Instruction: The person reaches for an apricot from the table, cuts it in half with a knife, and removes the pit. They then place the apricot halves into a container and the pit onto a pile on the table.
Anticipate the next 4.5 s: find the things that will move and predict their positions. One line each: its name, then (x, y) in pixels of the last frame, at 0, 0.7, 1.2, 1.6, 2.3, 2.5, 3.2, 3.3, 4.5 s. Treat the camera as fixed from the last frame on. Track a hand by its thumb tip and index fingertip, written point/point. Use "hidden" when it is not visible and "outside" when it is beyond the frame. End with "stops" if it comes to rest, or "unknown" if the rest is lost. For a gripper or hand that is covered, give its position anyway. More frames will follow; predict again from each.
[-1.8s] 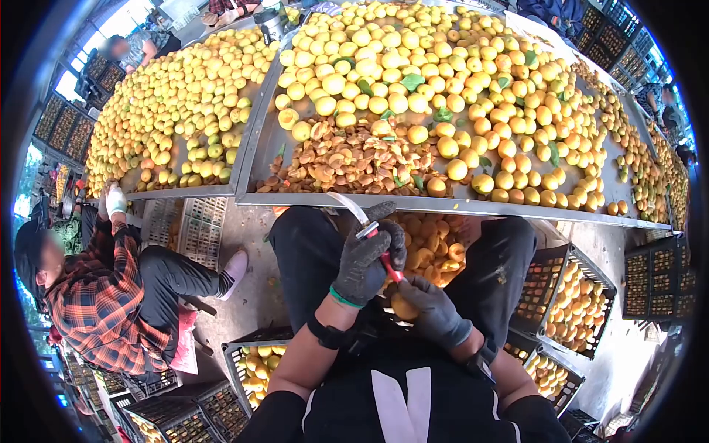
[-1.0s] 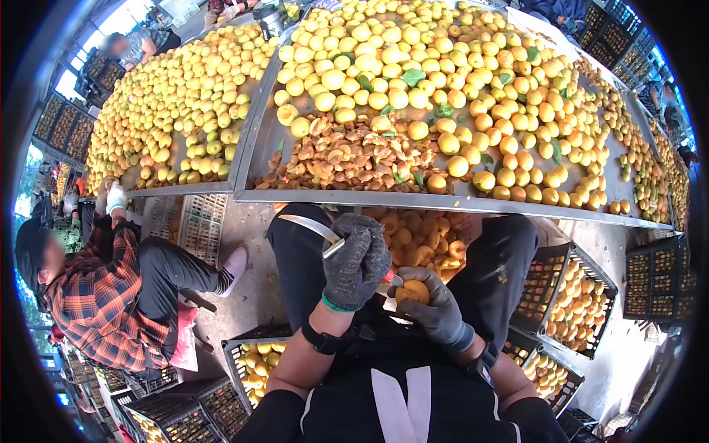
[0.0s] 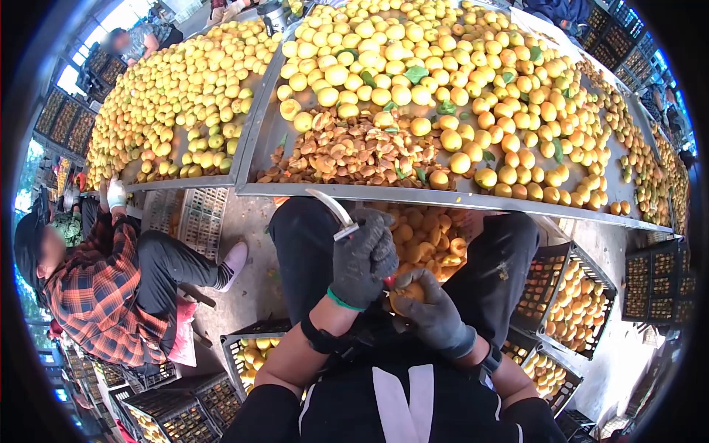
curved knife with red handle: (348, 229) (358, 226) (333, 223) (340, 221) (353, 224) (367, 230) (368, 241) (376, 237) (417, 269)
orange apricot half: (408, 295) (413, 290) (402, 169) hidden hidden hidden hidden hidden hidden
yellow apricot: hidden hidden hidden hidden (514, 137) (515, 153) (438, 278) (419, 295) (434, 278)
left hand: (378, 221)/(386, 220) (383, 216)/(389, 217) (339, 207)/(343, 218) (355, 209)/(357, 216) (372, 218)/(370, 227) (385, 225)/(385, 228) (396, 259)/(396, 250) (410, 245)/(401, 235) (420, 282)/(413, 260)
right hand: (398, 304)/(402, 288) (398, 302)/(399, 282) (411, 143)/(395, 154) (416, 236)/(420, 218) (510, 147)/(522, 127) (522, 172)/(516, 141) (427, 290)/(430, 260) (414, 300)/(404, 272) (428, 278)/(427, 262)

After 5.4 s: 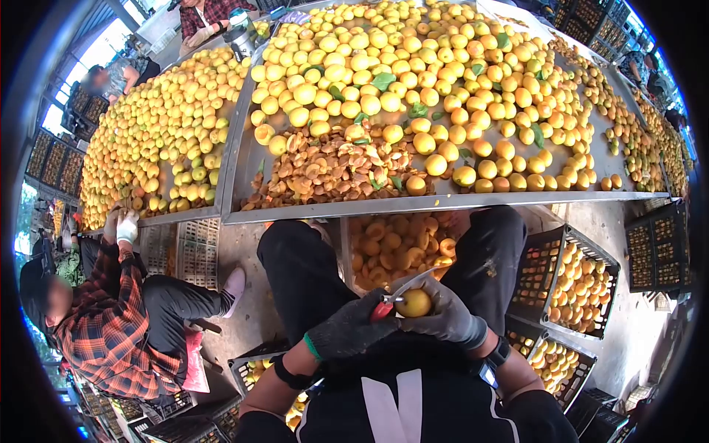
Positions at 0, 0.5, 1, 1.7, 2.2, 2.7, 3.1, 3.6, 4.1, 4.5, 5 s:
curved knife with red handle: (391, 300) (396, 304) (400, 303) (400, 295) (372, 266) (391, 304) (394, 303) (394, 293) (401, 291) (397, 279) (392, 273)
yellow apricot: (413, 302) (419, 303) (420, 304) (419, 296) (440, 266) (428, 283) (425, 284) (422, 282) (422, 274) (419, 261) (406, 257)
left hand: (395, 322)/(396, 309) (403, 328)/(394, 302) (396, 323)/(391, 294) (405, 317)/(401, 291) (381, 290)/(379, 270) (397, 316)/(391, 294) (389, 314)/(390, 296) (388, 301)/(395, 282) (408, 302)/(402, 283) (408, 297)/(401, 273) (395, 285)/(384, 260)
right hand: (401, 326)/(398, 297) (401, 318)/(397, 300) (402, 324)/(407, 292) (403, 314)/(409, 280) (463, 259)/(429, 242) (417, 319)/(425, 265) (415, 317)/(423, 267) (405, 306)/(422, 263) (418, 297)/(414, 250) (400, 285)/(407, 241) (403, 263)/(392, 248)

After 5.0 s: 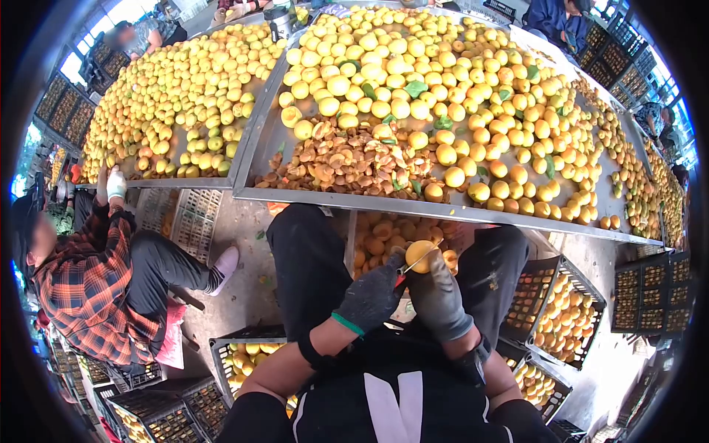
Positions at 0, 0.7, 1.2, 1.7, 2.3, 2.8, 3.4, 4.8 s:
left hand: (404, 283)/(397, 258) (395, 284)/(390, 262) (389, 279)/(393, 250) (405, 281)/(418, 236) (417, 276)/(412, 224) (399, 285)/(402, 237) (416, 272)/(421, 231) (406, 280)/(410, 246)
right hand: (420, 262)/(408, 247) (436, 256)/(418, 239) (421, 259)/(407, 251) (418, 271)/(421, 246) (426, 257)/(423, 242) (418, 266)/(415, 251) (425, 267)/(426, 249) (403, 275)/(421, 257)

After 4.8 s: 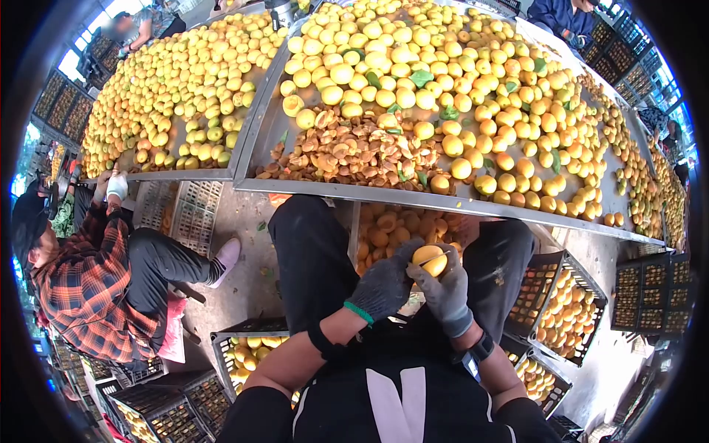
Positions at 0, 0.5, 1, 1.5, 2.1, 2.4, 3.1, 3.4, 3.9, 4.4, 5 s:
curved knife with red handle: (418, 266) (422, 269) (426, 273) (415, 266) (381, 273) (397, 274) (404, 291) (410, 287) (411, 284) (415, 269) hidden
yellow apricot: (429, 261) (427, 255) (432, 266) (424, 259) (443, 251) (435, 263) (439, 271) (444, 272) (440, 267) (437, 255) (432, 258)
left hand: (412, 274)/(416, 240) (422, 274)/(419, 222) (432, 282)/(436, 245) (434, 282)/(436, 259) (406, 285)/(402, 245) (419, 288)/(408, 228) (420, 295)/(414, 255) (419, 290)/(413, 267) (413, 287)/(410, 274) (417, 276)/(411, 257) (419, 275)/(430, 229)
right hand: (410, 270)/(427, 251) (421, 262)/(423, 249) (420, 276)/(436, 250) (421, 259)/(429, 241) (470, 243)/(443, 232) (452, 260)/(435, 247) (432, 291)/(440, 250) (434, 291)/(445, 252) (431, 286)/(442, 245) (445, 260)/(439, 240) (428, 260)/(421, 256)

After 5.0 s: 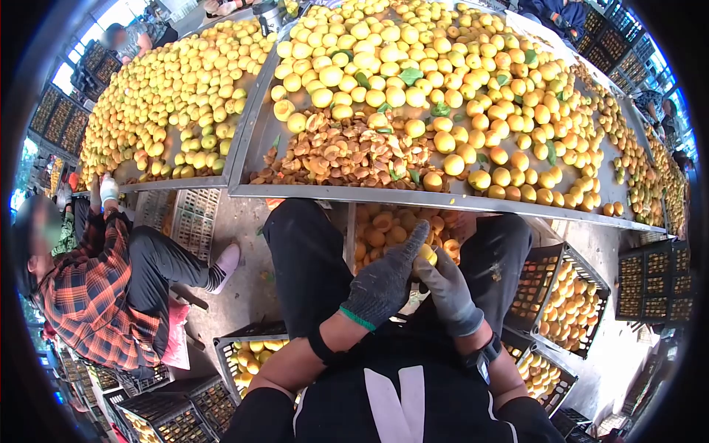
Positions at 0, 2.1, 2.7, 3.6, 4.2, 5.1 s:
curved knife with red handle: hidden (378, 256) (367, 246) (357, 223) (359, 235) (345, 234)
yellow apricot: (425, 256) (435, 229) (431, 227) (410, 290) stops
left hand: (413, 273)/(421, 227) (401, 270)/(406, 226) (390, 260)/(394, 221) (371, 216)/(377, 195) (373, 238)/(378, 219) (359, 226)/(365, 222)
right hand: (420, 259)/(414, 255) (435, 224)/(428, 213) (433, 209)/(416, 203) (401, 306)/(396, 277) (392, 306)/(388, 291) (397, 302)/(396, 283)

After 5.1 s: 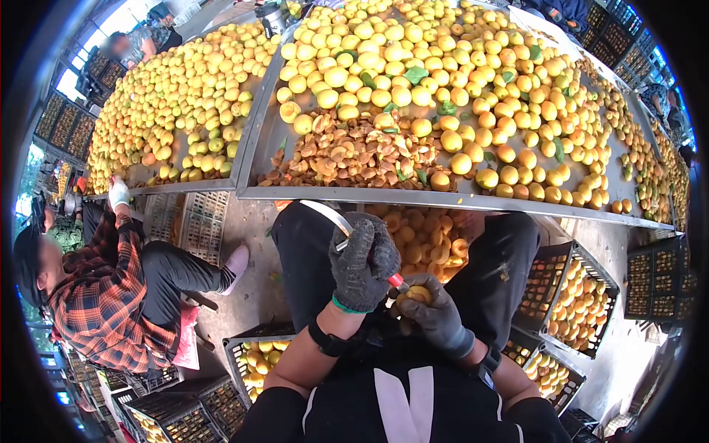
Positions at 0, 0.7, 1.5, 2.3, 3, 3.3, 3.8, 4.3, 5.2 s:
curved knife with red handle: (351, 236) (366, 244) (374, 225) (338, 228) (363, 229) (370, 226) (380, 231) (382, 235) (384, 236)
yellow apricot: (417, 296) (409, 298) (410, 304) (413, 200) hidden hidden hidden hidden hidden
yellow-orange apricot: hidden hidden hidden hidden (511, 117) (511, 117) (511, 117) (523, 121) (461, 152)
left hand: (365, 228)/(371, 224) (392, 239)/(393, 238) (394, 213)/(401, 220) (325, 205)/(336, 215) (380, 223)/(377, 233) (388, 225)/(386, 229) (398, 232)/(398, 234) (401, 239)/(399, 240) (399, 236)/(402, 240)
right hand: (404, 303)/(403, 284) (392, 308)/(395, 295) (392, 318)/(406, 295) (422, 180)/(404, 204) (493, 149)/(496, 136) (498, 147)/(499, 133) (497, 160)/(497, 146) (513, 134)/(518, 117) (456, 145)/(452, 139)

